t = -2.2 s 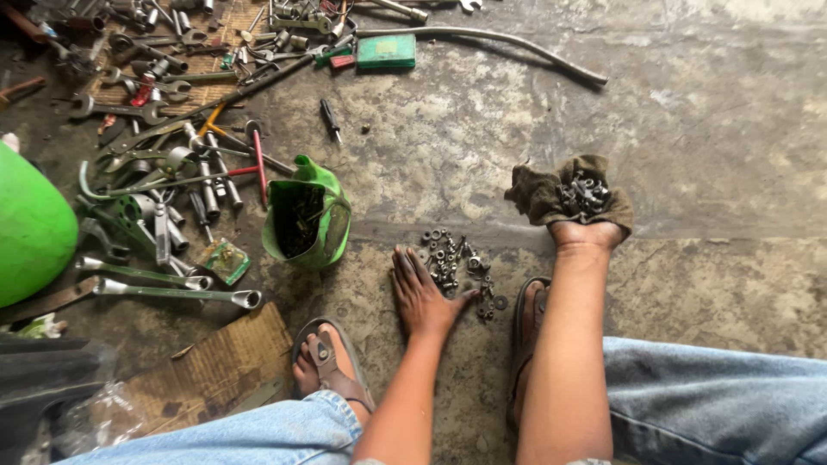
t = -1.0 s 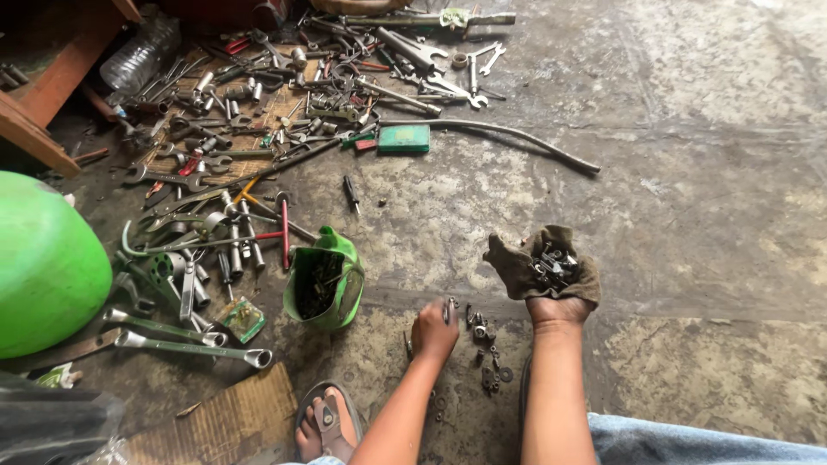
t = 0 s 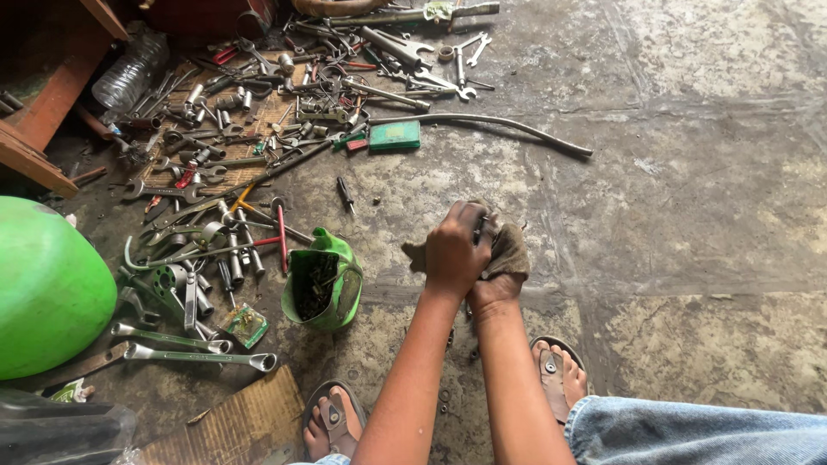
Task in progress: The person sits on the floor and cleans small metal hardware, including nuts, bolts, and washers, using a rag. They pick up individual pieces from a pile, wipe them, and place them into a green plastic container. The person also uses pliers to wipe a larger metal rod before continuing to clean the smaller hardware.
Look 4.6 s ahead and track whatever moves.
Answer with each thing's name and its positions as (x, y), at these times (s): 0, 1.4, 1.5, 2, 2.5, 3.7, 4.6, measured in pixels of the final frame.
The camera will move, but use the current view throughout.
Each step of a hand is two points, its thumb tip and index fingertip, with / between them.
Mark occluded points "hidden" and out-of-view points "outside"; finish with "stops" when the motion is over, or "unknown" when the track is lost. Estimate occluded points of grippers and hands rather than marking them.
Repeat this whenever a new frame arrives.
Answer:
dirty brown rag: (499, 249) (540, 243) (538, 242) (539, 253) (553, 257) (515, 249) (524, 247)
heap of nuts, bolts and washers: hidden (561, 238) (555, 239) (556, 252) (572, 256) hidden (539, 245)
handful of small nuts and washers: hidden (448, 319) (448, 319) (483, 348) (492, 352) (460, 346) (460, 346)
left hand: (489, 217)/(482, 213) (463, 373)/(405, 327) (458, 349)/(398, 310) (491, 371)/(497, 307) (487, 372)/(502, 360) (508, 219)/(503, 217) (456, 372)/(413, 323)
right hand: (513, 230)/(495, 213) (599, 235)/(568, 210) (595, 237)/(564, 213) (593, 247)/(569, 225) (608, 252)/(582, 226) (519, 232)/(501, 212) (582, 239)/(547, 213)

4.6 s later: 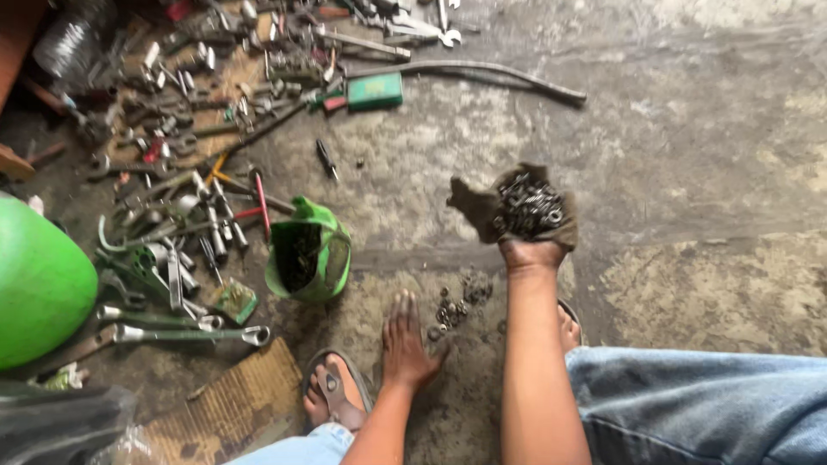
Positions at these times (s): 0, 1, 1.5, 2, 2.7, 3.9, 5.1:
dirty brown rag: (514, 208) (542, 222) (531, 217) (513, 214) (523, 214) (540, 202) (527, 201)
heap of nuts, bolts and washers: (530, 205) (558, 219) (546, 215) (510, 212) (519, 214) (557, 198) (542, 198)
handful of small nuts and washers: (454, 310) (485, 318) (466, 269) (470, 153) (499, 184) hidden hidden
left hand: (452, 336)/(406, 292) (493, 328)/(494, 315) (475, 261)/(466, 269) (480, 130)/(486, 164) (520, 180)/(514, 179) (384, 351)/(380, 342) (285, 243)/(271, 226)
right hand: (575, 197)/(538, 171) (599, 211)/(569, 186) (586, 207)/(559, 182) (538, 193)/(508, 172) (534, 185)/(515, 167) (599, 196)/(571, 168) (585, 194)/(554, 165)

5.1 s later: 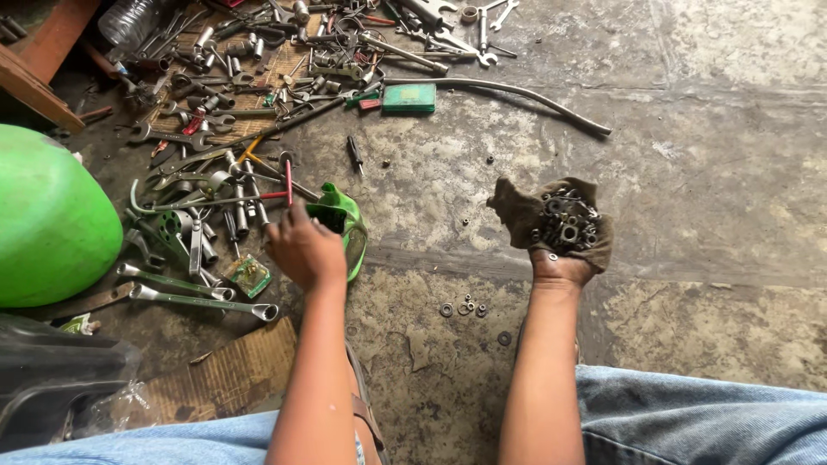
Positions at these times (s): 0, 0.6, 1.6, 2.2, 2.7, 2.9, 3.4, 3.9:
dirty brown rag: (552, 221) (546, 224) (561, 234) (562, 232) (459, 210) (407, 198) (369, 193) (374, 193)
heap of nuts, bolts and washers: (567, 221) (563, 222) (578, 234) (578, 231) (473, 207) (418, 194) (347, 198) hidden
flat metal washer: (446, 310) (446, 310) (459, 307) (461, 290) hidden hidden hidden hidden
left hand: (313, 225)/(304, 206) (415, 250)/(415, 228) (458, 314)/(465, 293) (465, 300)/(460, 290) (321, 219)/(312, 221) (262, 219)/(270, 222) (257, 214)/(282, 200) (259, 214)/(282, 198)
right hand: (610, 222)/(584, 191) (603, 222)/(578, 192) (614, 239)/(594, 210) (618, 235)/(595, 208) (508, 195)/(481, 173) (448, 171)/(420, 158) (369, 179)/(356, 171) (357, 188)/(359, 183)

